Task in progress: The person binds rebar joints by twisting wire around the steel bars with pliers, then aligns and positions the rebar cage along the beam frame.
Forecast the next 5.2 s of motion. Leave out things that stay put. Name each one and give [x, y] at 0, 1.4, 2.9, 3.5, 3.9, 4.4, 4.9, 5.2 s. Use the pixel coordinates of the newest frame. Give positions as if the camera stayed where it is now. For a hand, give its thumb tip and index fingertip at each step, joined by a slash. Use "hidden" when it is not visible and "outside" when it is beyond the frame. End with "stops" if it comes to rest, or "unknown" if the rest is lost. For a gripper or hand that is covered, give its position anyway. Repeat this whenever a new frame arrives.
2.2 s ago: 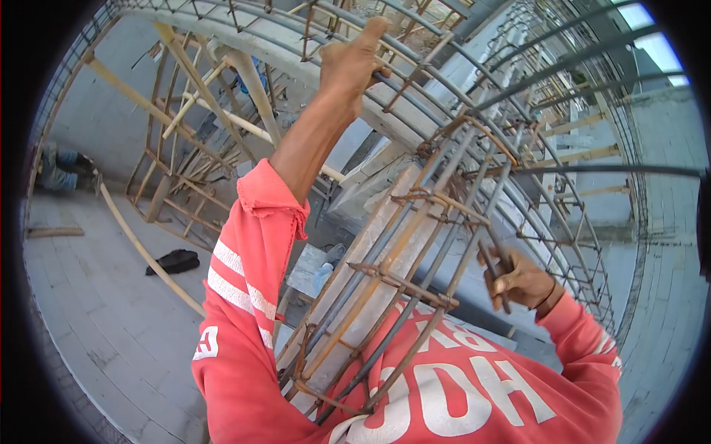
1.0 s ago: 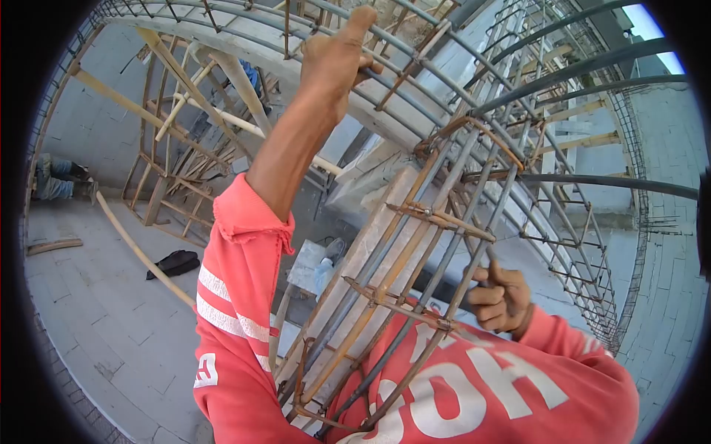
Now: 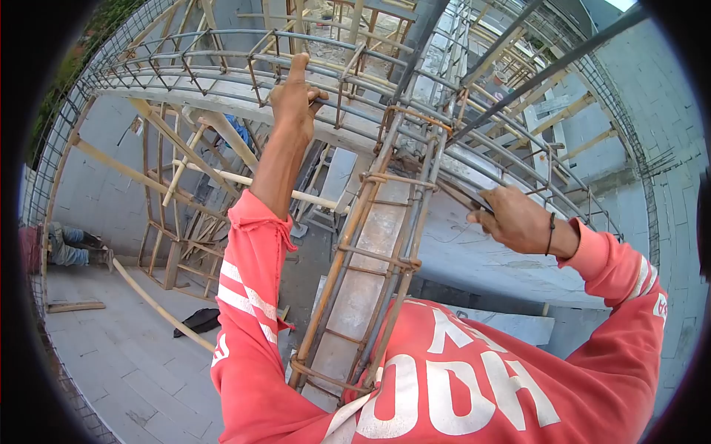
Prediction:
steel tie-wire pliers: [450, 186] [445, 195] [468, 199] [611, 187] [569, 213] stops
short piece of thin tie wire: hidden hidden [432, 49] [387, 74] [345, 57] [302, 58] [320, 128] [308, 124]
left hand: [302, 52]/[311, 76] [303, 51]/[304, 74] [435, 106]/[421, 112] [382, 80]/[391, 91] [342, 46]/[360, 57] [286, 16]/[329, 46] [308, 115]/[325, 124] [296, 107]/[314, 115]
right hand: [474, 217]/[488, 212] [478, 242]/[450, 242] [517, 325]/[462, 292] [595, 168]/[584, 173] [605, 200]/[610, 194] [307, 124]/[316, 71] [331, 146]/[339, 148] [329, 143]/[335, 144]

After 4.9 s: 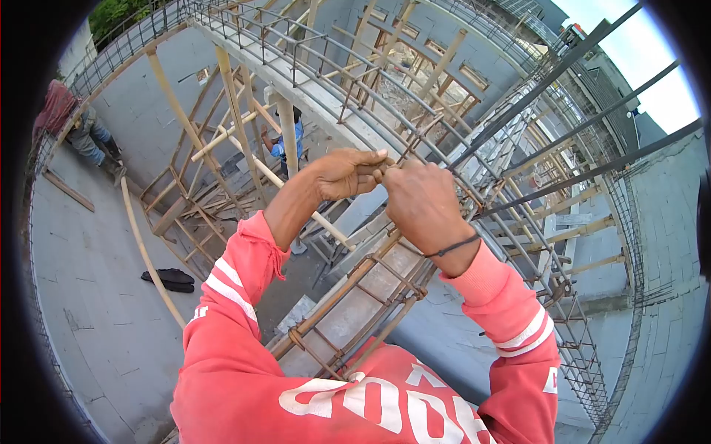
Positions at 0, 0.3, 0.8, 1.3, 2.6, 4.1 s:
short piece of thin tie wire: [388, 164] [381, 157] [386, 140] [392, 138] [411, 123] [359, 173]
left hand: [380, 150]/[389, 163] [376, 140]/[385, 152] [369, 116]/[383, 125] [381, 111]/[386, 98] [379, 125]/[392, 143] [383, 167]/[385, 171]
right hand: [394, 182]/[398, 185] [393, 179]/[395, 181] [405, 160]/[405, 164] [414, 160]/[411, 151] [443, 107]/[434, 116] [360, 199]/[374, 190]

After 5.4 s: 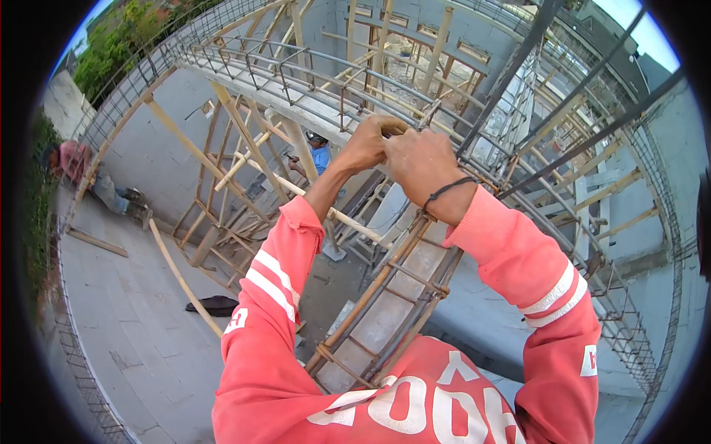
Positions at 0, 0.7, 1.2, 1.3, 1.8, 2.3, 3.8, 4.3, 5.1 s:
short piece of thin tie wire: [387, 138] [412, 146] [395, 156] [397, 156] [398, 159] hidden [416, 167] hidden hidden
left hand: [405, 142]/[409, 134] [417, 154]/[407, 147] [410, 153]/[403, 145] [411, 155]/[406, 145] [408, 158]/[404, 148] [417, 169]/[405, 155] [413, 163]/[398, 146] [398, 162]/[386, 152] [396, 157]/[387, 150]
right hand: [399, 158]/[400, 159] [437, 125]/[442, 131] [402, 181]/[408, 177] [404, 181]/[413, 177] [406, 181]/[419, 172] [391, 172]/[389, 172] [400, 123]/[400, 112] [385, 149]/[388, 149] [380, 132]/[376, 136]

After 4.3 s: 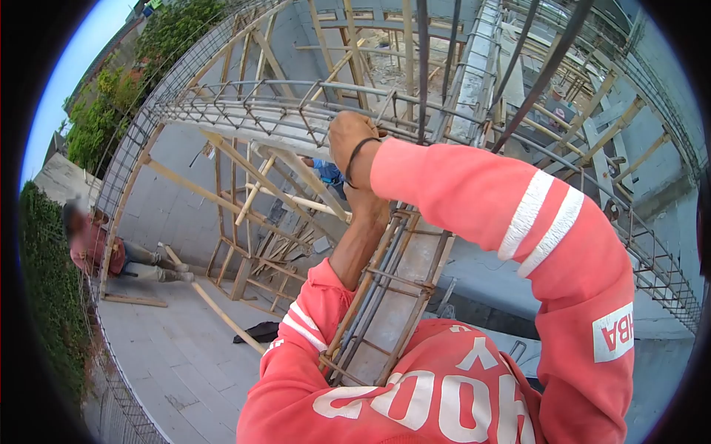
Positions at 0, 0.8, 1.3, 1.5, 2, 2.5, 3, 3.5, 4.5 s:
short piece of thin tie wire: hidden hidden hidden hidden hidden hidden hidden [351, 157] [379, 154]
left hand: [375, 162]/[363, 155] [371, 158]/[363, 153] [375, 159]/[369, 153] [376, 163]/[369, 154] [394, 167]/[399, 160] [393, 168]/[396, 161] [363, 164]/[369, 161] [360, 156]/[368, 158] [371, 144]/[382, 161]
right hand: [358, 154]/[361, 152] [343, 141]/[343, 146] [345, 143]/[350, 147] [345, 143]/[351, 145] [341, 142]/[349, 145] [344, 141]/[352, 141] [350, 156]/[354, 157] [346, 179]/[345, 172] [645, 213]/[634, 193]

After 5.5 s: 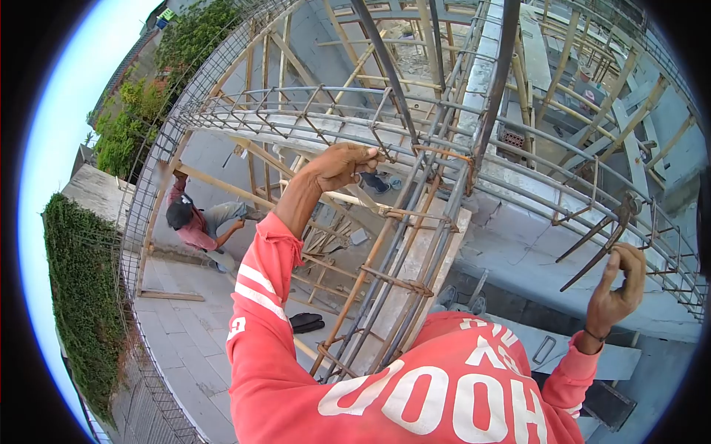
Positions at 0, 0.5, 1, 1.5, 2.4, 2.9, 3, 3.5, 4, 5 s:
steel tie-wire pliers: [605, 233] [605, 233] [605, 233] [605, 233] [605, 233] [605, 233] [605, 233] [609, 229] [634, 217] [678, 252]
left hand: [376, 149]/[381, 161] [376, 161]/[374, 146] [379, 157]/[376, 148] [368, 159]/[381, 152] [384, 151]/[379, 153] [375, 147]/[374, 154] [376, 146]/[373, 153] [382, 151]/[377, 149] [375, 154]/[370, 149] [373, 142]/[376, 157]
right hand: [618, 253]/[619, 250] [589, 263]/[590, 263] [641, 250]/[650, 246] [666, 256]/[673, 252] [623, 261]/[622, 260] [617, 246]/[624, 239] [604, 242]/[611, 235] [607, 242]/[601, 239] [634, 225]/[636, 214] unknown

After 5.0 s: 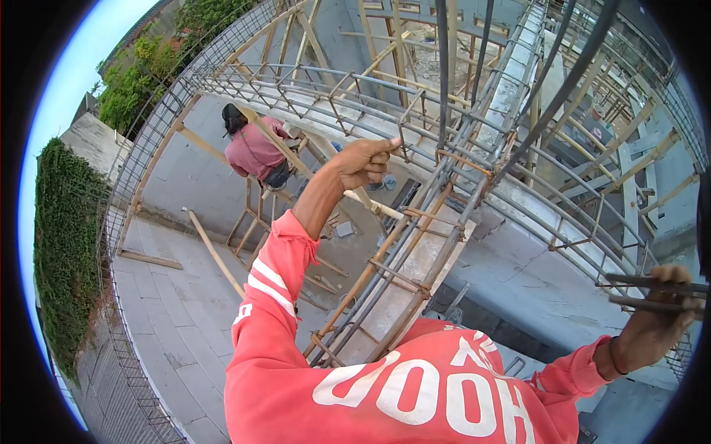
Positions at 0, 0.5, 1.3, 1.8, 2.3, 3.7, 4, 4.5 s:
steel tie-wire pliers: [664, 293] [516, 297] [498, 294] [492, 299] stops
short piece of thin tie wire: [401, 144] [393, 148] [386, 145] [391, 139] [395, 154] [399, 159] [394, 160] [393, 158]
left hand: [395, 138]/[394, 154] [384, 148]/[377, 147] [377, 143]/[376, 145] [380, 132]/[383, 137] [388, 154]/[383, 148] [387, 155]/[397, 167] [384, 161]/[384, 164] [385, 156]/[387, 165]
right hand: [687, 322]/[685, 288] [511, 307]/[512, 310] [490, 305]/[495, 311] [485, 310]/[491, 316] stops

